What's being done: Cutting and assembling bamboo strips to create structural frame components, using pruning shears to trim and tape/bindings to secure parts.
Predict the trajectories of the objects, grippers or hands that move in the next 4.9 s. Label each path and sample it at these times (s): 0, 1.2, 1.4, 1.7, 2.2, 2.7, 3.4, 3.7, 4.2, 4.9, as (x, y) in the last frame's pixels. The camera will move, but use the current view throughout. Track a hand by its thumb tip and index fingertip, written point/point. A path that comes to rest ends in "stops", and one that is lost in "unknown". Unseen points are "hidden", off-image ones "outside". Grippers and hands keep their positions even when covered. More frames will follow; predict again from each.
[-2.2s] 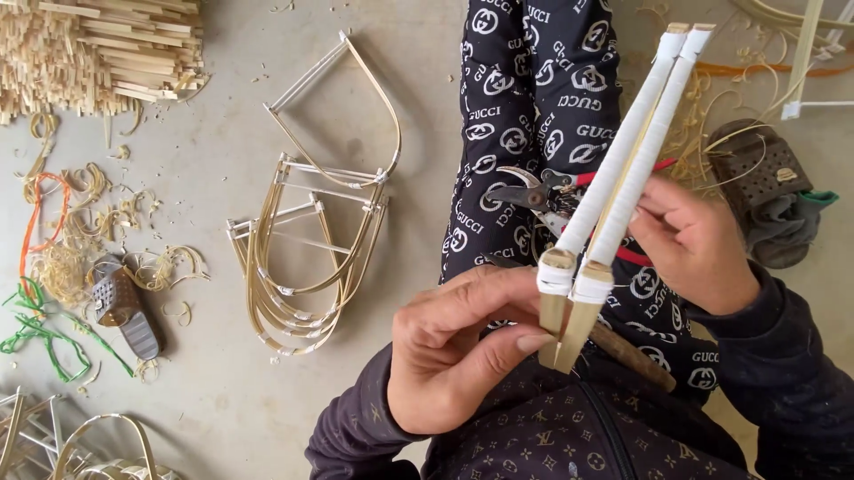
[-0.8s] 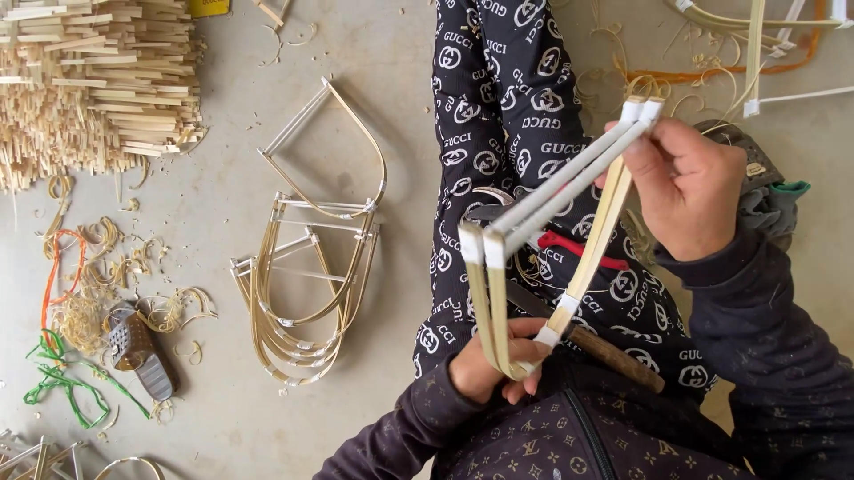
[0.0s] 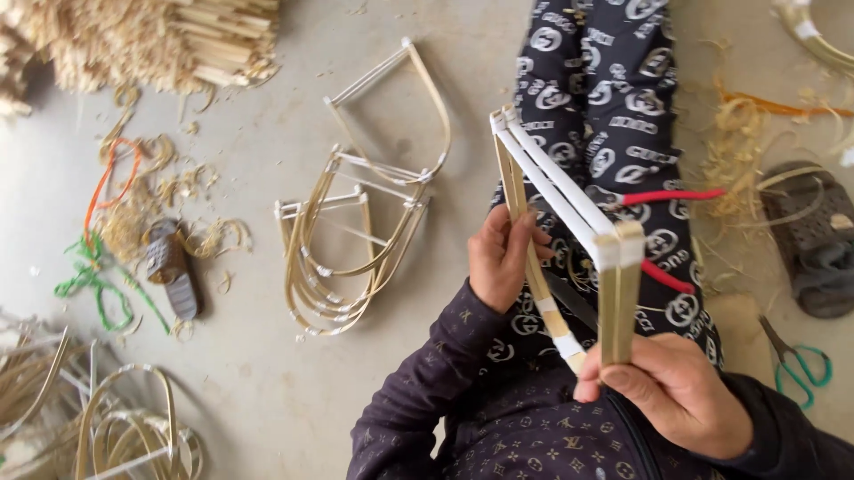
U-shaped bamboo frame with white crossbars: (394, 117) (452, 73) (621, 93) (777, 160) (673, 153) (632, 225) (566, 278) (459, 317) (524, 374) (601, 319)
red-handled pruning shears: (621, 233) (621, 233) (621, 233) (621, 233) (621, 233) (621, 233) (621, 233) (613, 222) (825, 232) (660, 243)
left hand: (528, 220)/(533, 205) (432, 182)/(432, 164) (503, 240)/(514, 223) (533, 298)/(546, 290) (513, 292)/(536, 234) (524, 230)/(530, 180) (492, 183)/(502, 152) (505, 226)/(529, 191) (552, 276)/(577, 258) (509, 377)/(528, 314)
right hand: (611, 372)/(589, 369) (733, 155)/(702, 138) (674, 173)/(638, 157) (677, 180)/(654, 163) (697, 190)/(685, 165) (656, 372)/(660, 319) (597, 397)/(562, 288) (606, 273)/(620, 187) (734, 237)/(763, 196) (613, 274)/(600, 232)

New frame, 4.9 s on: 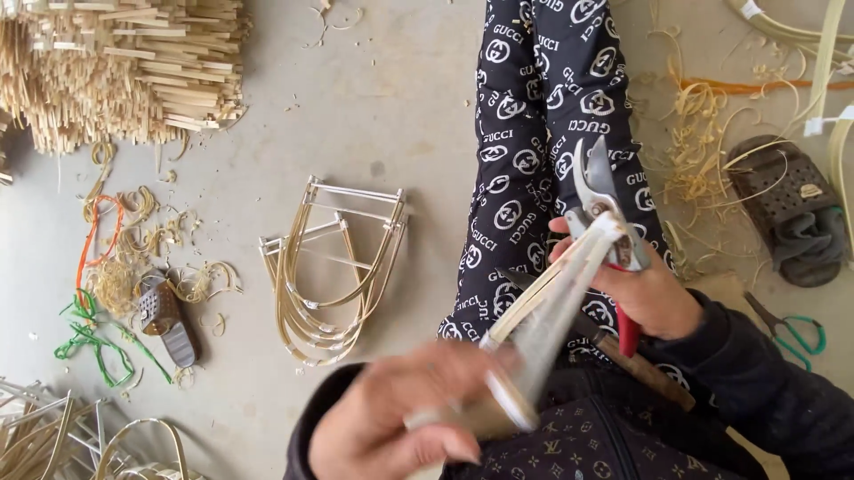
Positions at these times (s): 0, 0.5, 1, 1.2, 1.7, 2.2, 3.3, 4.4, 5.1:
U-shaped bamboo frame with white crossbars: (540, 333) (520, 387) (511, 373) (504, 296) hidden hidden hidden hidden hidden
U-shaped bamboo frame with white crossbars: (342, 240) (342, 240) (342, 240) (342, 240) (342, 240) (338, 220) (503, 183) (416, 185) (509, 227)
red-handled pruning shears: (611, 240) (648, 250) (591, 262) (567, 229) stops
left hand: (461, 403)/(468, 340) (552, 282)/(572, 259) (506, 275)/(516, 245) (430, 238)/(419, 204) (365, 260)/(348, 241) (350, 256)/(346, 243) (511, 255)/(505, 221) (405, 201)/(394, 177) (483, 274)/(486, 274)
right hand: (573, 275)/(557, 235) (624, 278)/(635, 211) (599, 285)/(593, 212) (579, 307)/(566, 213) unknown

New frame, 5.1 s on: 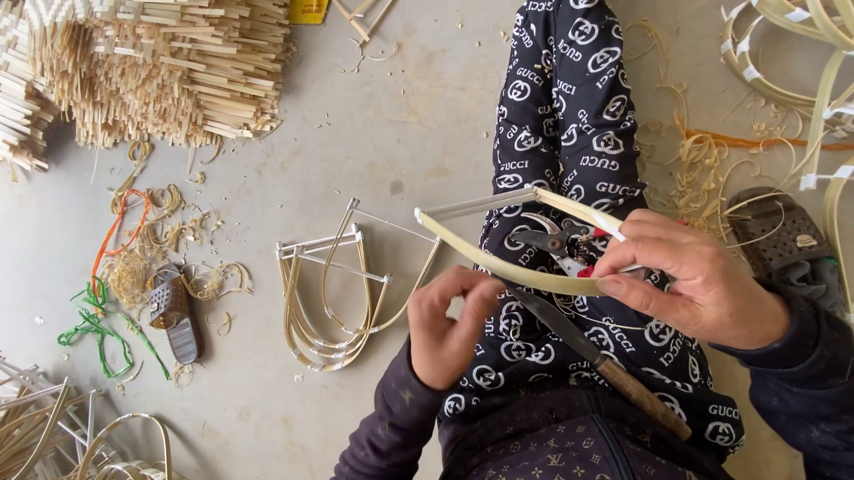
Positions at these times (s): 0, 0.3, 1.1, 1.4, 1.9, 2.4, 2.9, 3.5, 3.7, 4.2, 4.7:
U-shaped bamboo frame with white crossbars: (527, 240) (535, 252) (545, 217) (541, 212) (525, 204) (459, 148) (589, 197) (530, 226) (515, 233) (530, 242) (543, 249)
wooden-handled knife: (603, 364) (603, 364) (603, 364) (603, 364) (603, 364) (603, 364) (603, 364) (603, 364) (603, 364) (684, 367) (710, 422)
white binding strip: (617, 240) (611, 259) (712, 154) (635, 221) (582, 257) (593, 217) (589, 210) (583, 201) stops
left hand: (496, 284)/(499, 285) (554, 313)/(554, 300) (503, 256)/(529, 250) (499, 256)/(517, 248) (486, 252)/(502, 220) (438, 242)/(419, 198) (514, 328)/(522, 325) (517, 322)/(531, 324) (525, 308)/(540, 310) (571, 317)/(583, 319) (578, 302)/(579, 285)
right hand: (604, 288)/(601, 280) (598, 314)/(605, 298) (744, 184)/(713, 139) (651, 241)/(623, 226) (588, 258)/(570, 233) (612, 256)/(600, 223) (636, 207)/(611, 218) (585, 267)/(576, 276) (563, 335)/(561, 281) (654, 333)/(630, 310) (627, 331)/(599, 307)

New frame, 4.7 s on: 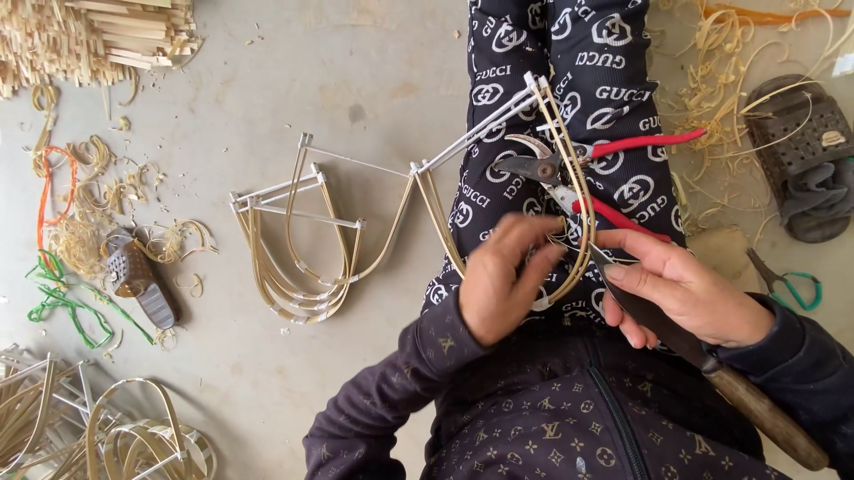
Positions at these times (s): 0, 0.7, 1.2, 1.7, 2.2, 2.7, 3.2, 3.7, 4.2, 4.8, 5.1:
U-shaped bamboo frame with white crossbars: (514, 193) (511, 200) (525, 160) (526, 161) (532, 161) (529, 163) (522, 160) (516, 163) (503, 151) (500, 135) (504, 128)
wooden-handled knife: (707, 363) (679, 394) (658, 357) (659, 366) (648, 366) (636, 365) (632, 359) (631, 357) (629, 352) (625, 319) (614, 329)
left hand: (558, 252)/(559, 230) (580, 176)/(587, 175) (598, 195)/(598, 175) (603, 197)/(603, 192) (603, 207)/(609, 203) (599, 203)/(605, 194) (595, 200)/(598, 191) (587, 193)/(592, 184) (582, 174)/(581, 164) (584, 139)/(585, 112) (581, 136)/(583, 126)
right hand: (617, 272)/(586, 246) (587, 308)/(548, 278) (605, 269)/(560, 245) (591, 266)/(568, 259) (579, 264)/(605, 299) (567, 267)/(598, 297) (561, 261)/(595, 297) (559, 259)/(598, 300) (558, 255)/(559, 282) (582, 282)/(586, 251) (546, 274)/(544, 261)

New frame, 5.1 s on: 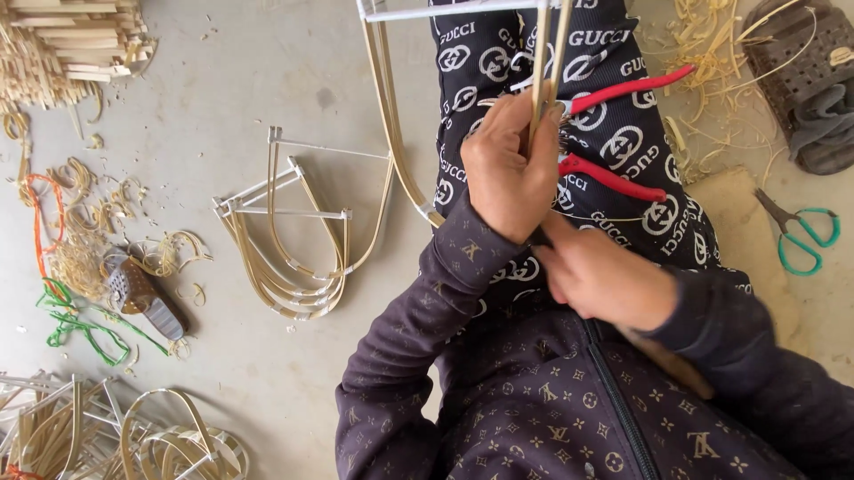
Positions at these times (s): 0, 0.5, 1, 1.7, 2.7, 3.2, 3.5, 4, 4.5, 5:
U-shaped bamboo frame with white crossbars: (464, 107) (428, 89) (431, 117) (410, 131) (312, 138) (410, 149) (442, 151) (469, 179) (478, 182) (378, 122)
wooden-handled knife: (607, 307) (576, 295) (590, 248) (547, 176) (559, 244) (572, 303) stops
left hand: (550, 105)/(550, 94) (489, 60)/(490, 46) (396, 26)/(406, 26) (348, 57)/(357, 57) (227, 101)/(233, 82) (302, 149)/(316, 107) (382, 222)/(396, 210) (491, 245)/(510, 235) (467, 250)/(496, 227) (371, 216)/(391, 181)
right hand: (532, 254)/(530, 240) (514, 246)/(511, 237) (553, 223)/(544, 184) (490, 173)/(505, 165) (577, 275)/(570, 216) (528, 243)/(513, 208) (548, 205)/(544, 187) (541, 229)/(545, 221) (526, 249)/(499, 210) (504, 84)/(510, 47)

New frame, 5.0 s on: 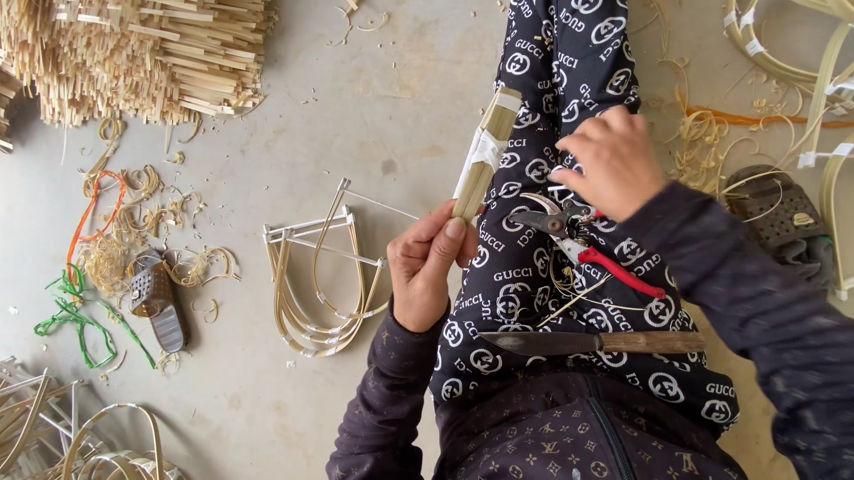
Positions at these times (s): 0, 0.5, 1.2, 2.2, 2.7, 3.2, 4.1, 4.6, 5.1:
U-shaped bamboo frame with white crossbars: (484, 160) (551, 146) (587, 183) (576, 202) (570, 185) (570, 182) (551, 216) (565, 189) (559, 188)
white binding strip: hidden (600, 249) (643, 258) (622, 272) (576, 256) (626, 285) (584, 225) (573, 227) (591, 275)
left hand: (458, 225)/(477, 205) (521, 233)/(536, 201) (575, 249)/(589, 213) (581, 256)/(603, 248) (549, 228)/(561, 229) (546, 225)/(561, 221) (589, 284)/(596, 266) (556, 224)/(571, 216) (556, 219)/(568, 212)
right hand: (554, 172)/(563, 148) (583, 204)/(576, 197) (620, 247)/(595, 219) (630, 274)/(611, 254) (602, 283)/(620, 254) (594, 308)/(598, 289) (565, 224)/(602, 233) (612, 236)/(613, 217) (584, 271)/(570, 261)

